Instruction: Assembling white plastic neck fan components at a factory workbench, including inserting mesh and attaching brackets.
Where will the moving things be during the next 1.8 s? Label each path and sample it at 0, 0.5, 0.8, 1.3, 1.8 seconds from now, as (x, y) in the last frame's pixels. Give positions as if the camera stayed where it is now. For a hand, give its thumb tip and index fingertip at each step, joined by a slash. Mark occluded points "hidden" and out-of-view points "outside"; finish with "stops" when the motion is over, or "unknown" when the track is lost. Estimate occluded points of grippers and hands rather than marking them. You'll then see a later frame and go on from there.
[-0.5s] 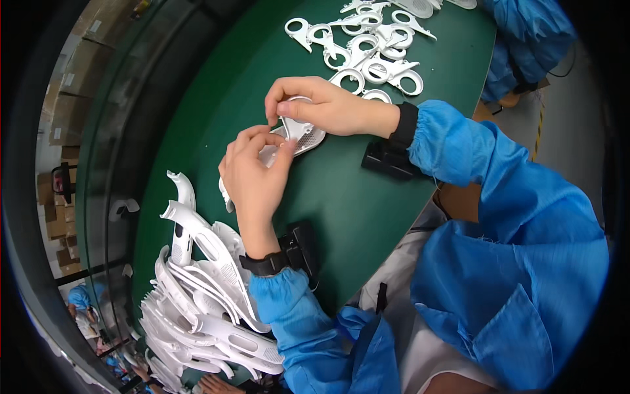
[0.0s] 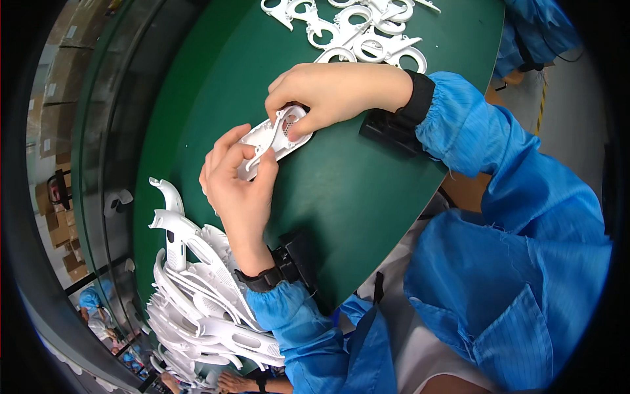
white curved fan housing with mesh: (256, 151) (255, 159) (260, 158) (262, 156) (201, 51)
left hand: (267, 151)/(256, 158) (280, 153)/(271, 149) (280, 159)/(254, 144) (273, 154)/(252, 137) (242, 144)/(243, 149)
right hand: (296, 138)/(279, 121) (300, 144)/(285, 130) (298, 146)/(268, 123) (278, 143)/(284, 127) (216, 38)/(237, 36)

